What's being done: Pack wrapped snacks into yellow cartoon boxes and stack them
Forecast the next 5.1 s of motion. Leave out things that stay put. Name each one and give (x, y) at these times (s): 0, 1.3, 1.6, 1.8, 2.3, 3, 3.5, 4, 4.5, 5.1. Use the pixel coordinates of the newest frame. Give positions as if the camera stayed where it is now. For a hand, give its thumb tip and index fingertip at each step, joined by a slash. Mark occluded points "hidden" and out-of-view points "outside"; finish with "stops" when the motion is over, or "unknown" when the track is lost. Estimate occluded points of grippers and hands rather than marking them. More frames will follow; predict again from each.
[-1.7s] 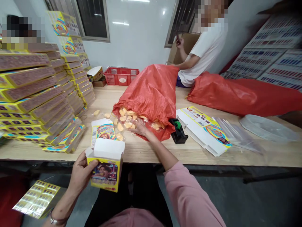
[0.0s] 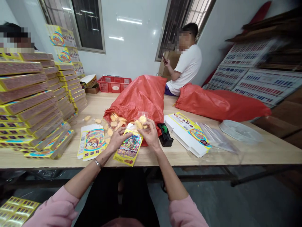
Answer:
yellow cartoon box: (129, 148) (133, 137) (131, 137) (131, 137) (126, 136) (123, 140) (127, 140) stops
handful of wrapped snacks: (141, 122) (143, 124) (139, 117) (133, 122) (142, 130) (140, 123) (126, 128) hidden hidden hidden
left hand: (132, 133)/(129, 130) (135, 132)/(132, 124) (131, 130)/(129, 123) (131, 130)/(129, 123) (125, 130)/(122, 123) (122, 135)/(119, 129) (126, 136)/(123, 127) (126, 136)/(122, 128) (122, 133)/(119, 124) (122, 129)/(123, 131)
right hand: (138, 130)/(143, 126) (140, 128)/(139, 122) (139, 121)/(137, 115) (135, 124)/(134, 121) (141, 123)/(135, 121) (142, 125)/(141, 121) (128, 125)/(126, 125) (125, 130)/(123, 131) (130, 130)/(133, 124) (137, 130)/(137, 132)

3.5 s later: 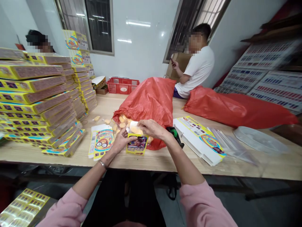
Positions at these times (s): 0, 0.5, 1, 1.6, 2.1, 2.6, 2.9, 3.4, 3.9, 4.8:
yellow cartoon box: (137, 142) (136, 141) (137, 141) (139, 141) (140, 142) (141, 142) (142, 143) (141, 147) (143, 146) (144, 144)
strip of clear tape: hidden hidden hidden hidden hidden hidden hidden hidden (183, 138) (180, 146)
left hand: (137, 138)/(134, 129) (137, 138)/(133, 130) (134, 135)/(130, 125) (133, 131)/(133, 132) (134, 129)/(136, 129) (138, 127)/(138, 125) (139, 130)/(141, 130) (139, 139)/(139, 137) (141, 138)/(143, 136) (143, 138)/(142, 136)
right hand: (140, 127)/(137, 127) (137, 132)/(134, 133) (141, 133)/(145, 126) (148, 133)/(148, 135) (149, 133)/(147, 132) (149, 131)/(147, 129) (151, 134)/(149, 133) (150, 144)/(147, 139) (180, 138)/(180, 138) (182, 147)/(182, 152)

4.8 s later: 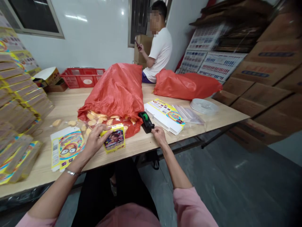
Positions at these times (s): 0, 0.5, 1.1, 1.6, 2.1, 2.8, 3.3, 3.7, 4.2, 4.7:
strip of clear tape: (151, 129) (115, 134) hidden hidden hidden hidden hidden hidden hidden hidden
left hand: (112, 133)/(111, 130) (112, 138)/(114, 134) (111, 139)/(114, 133) stops
right hand: (153, 129)/(154, 133) (117, 134)/(119, 142) (114, 133)/(115, 145) (114, 143)/(113, 144) (113, 137)/(112, 138) (114, 141)/(126, 120) (118, 136)/(120, 127) (117, 137)/(119, 131) (113, 136)/(124, 123) (113, 136)/(123, 127)

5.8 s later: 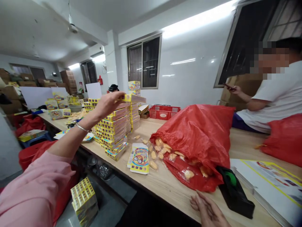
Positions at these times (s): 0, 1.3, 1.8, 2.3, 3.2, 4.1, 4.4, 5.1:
yellow cartoon box: (134, 99) (120, 99) stops
yellow cartoon box: (139, 158) (142, 165) (156, 167) (167, 176) (170, 175) (174, 171) (178, 164) (177, 165)
left hand: (126, 102)/(125, 96) (139, 152)/(136, 149) (152, 158)/(153, 153) (167, 175)/(164, 157) (169, 161)/(168, 157) (172, 156)/(172, 152) (173, 153)/(173, 150) (173, 150)/(172, 142)

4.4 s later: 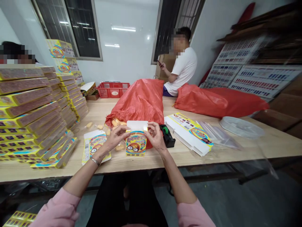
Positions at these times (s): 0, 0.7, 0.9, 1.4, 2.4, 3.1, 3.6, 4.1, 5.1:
yellow cartoon box: (136, 141) (136, 142) (136, 141) (136, 143) (138, 148) (134, 159) (132, 161) (139, 142) (140, 143)
left hand: (130, 133)/(130, 130) (130, 131)/(128, 122) (130, 130)/(133, 128) (133, 127)/(134, 127) (133, 131)/(135, 131) (134, 137)/(136, 135) (132, 138)/(132, 137) (134, 131)/(136, 126) (135, 134)/(139, 126)
right hand: (145, 131)/(146, 124) (144, 130)/(142, 127) (144, 130)/(142, 128) (145, 127)/(142, 127) (146, 133)/(143, 132) (145, 138)/(143, 140) (143, 139)/(141, 140) (146, 130)/(141, 129) (147, 132)/(143, 129)

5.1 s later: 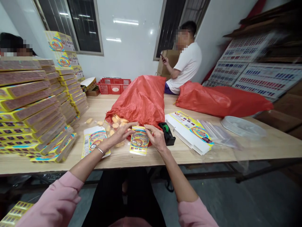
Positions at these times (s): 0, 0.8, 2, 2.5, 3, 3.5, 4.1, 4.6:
yellow cartoon box: (139, 141) (139, 140) (144, 136) (145, 136) (142, 138) stops
strip of clear tape: hidden hidden (171, 131) (174, 134) (171, 140) (152, 132) (144, 127) hidden
left hand: (135, 132)/(139, 124) (135, 128)/(138, 126) (142, 127)/(143, 124) (142, 127)/(143, 123) (141, 129)/(143, 126) (139, 128)/(142, 126) (139, 130)/(143, 125) (141, 130)/(145, 127)
right hand: (146, 130)/(143, 127) (147, 131)/(142, 128) (171, 132)/(171, 135) (175, 136)/(175, 139) (173, 140)/(173, 143) (153, 134)/(152, 135) (143, 126)/(142, 131) (143, 128)/(143, 131)

